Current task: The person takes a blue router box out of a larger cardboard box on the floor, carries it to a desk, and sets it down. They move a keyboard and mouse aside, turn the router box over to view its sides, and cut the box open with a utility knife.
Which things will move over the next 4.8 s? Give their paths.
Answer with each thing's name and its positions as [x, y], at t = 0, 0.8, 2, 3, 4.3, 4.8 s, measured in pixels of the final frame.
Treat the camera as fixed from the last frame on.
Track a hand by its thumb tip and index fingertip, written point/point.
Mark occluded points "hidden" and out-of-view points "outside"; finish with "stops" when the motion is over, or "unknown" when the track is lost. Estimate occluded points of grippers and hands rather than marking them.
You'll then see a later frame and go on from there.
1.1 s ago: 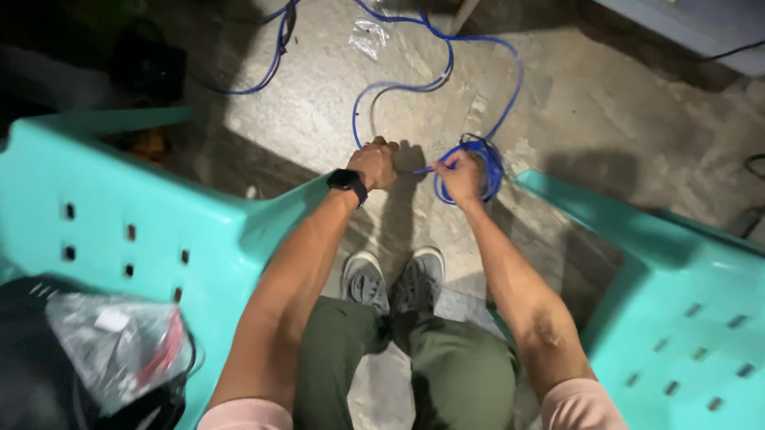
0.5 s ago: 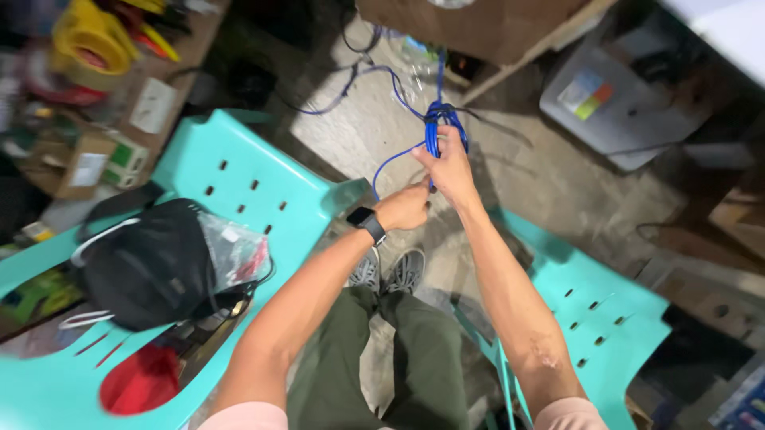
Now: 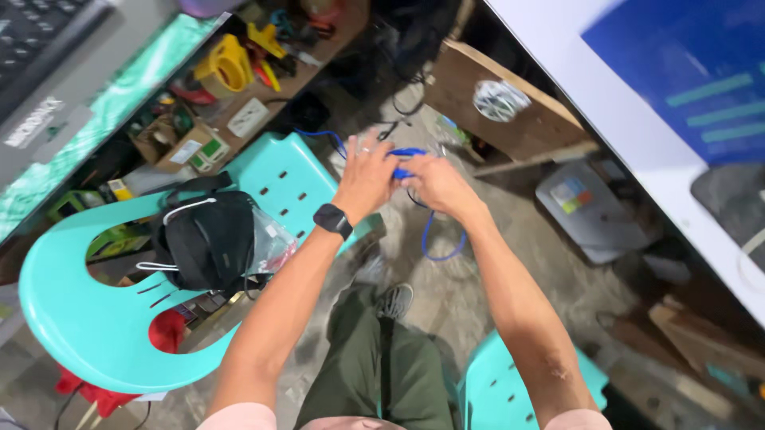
coiled blue network cable: [406, 164] [376, 63] [391, 36] [397, 29] stops
orange utility knife: hidden hidden hidden [350, 21] hidden outside
blue router box: [691, 78] [691, 78] [691, 78] [691, 78] [691, 78] outside
left hand: [397, 181]/[397, 158] [353, 48]/[350, 39] [337, 44]/[337, 25] [369, 73]/[372, 52] outside outside
right hand: [406, 187]/[399, 168] [392, 38]/[393, 27] [382, 51]/[384, 30] [390, 45]/[380, 32] unknown

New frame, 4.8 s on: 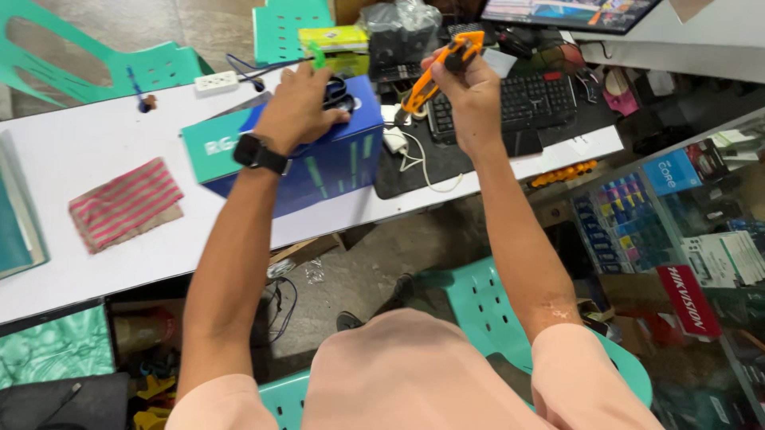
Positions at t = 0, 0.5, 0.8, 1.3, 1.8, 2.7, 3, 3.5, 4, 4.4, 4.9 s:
orange utility knife: [439, 73] [480, 103] [470, 151] [462, 159] [420, 44] [331, 73] [340, 74] [335, 92] [337, 97] stops
black-handled scissors: [336, 98] [451, 85] [440, 134] [427, 153] [426, 152] [423, 149] [423, 149] hidden hidden hidden hidden
left hand: [350, 118]/[329, 62] [451, 107]/[463, 44] [414, 98]/[410, 74] [413, 85]/[411, 67] [357, 89]/[356, 73] [268, 108]/[258, 111] [270, 105]/[265, 105] [236, 88]/[252, 77] [237, 89]/[251, 78] [250, 95]/[258, 82] [270, 114]/[276, 102]
right hand: [436, 66]/[439, 54] [460, 94]/[461, 79] [458, 134]/[464, 127] [450, 149]/[453, 149] [427, 41]/[422, 26] [321, 77]/[314, 70] [312, 98]/[308, 80] [308, 129]/[303, 113] [308, 137]/[303, 116] [308, 139]/[301, 119] [308, 141]/[307, 127]

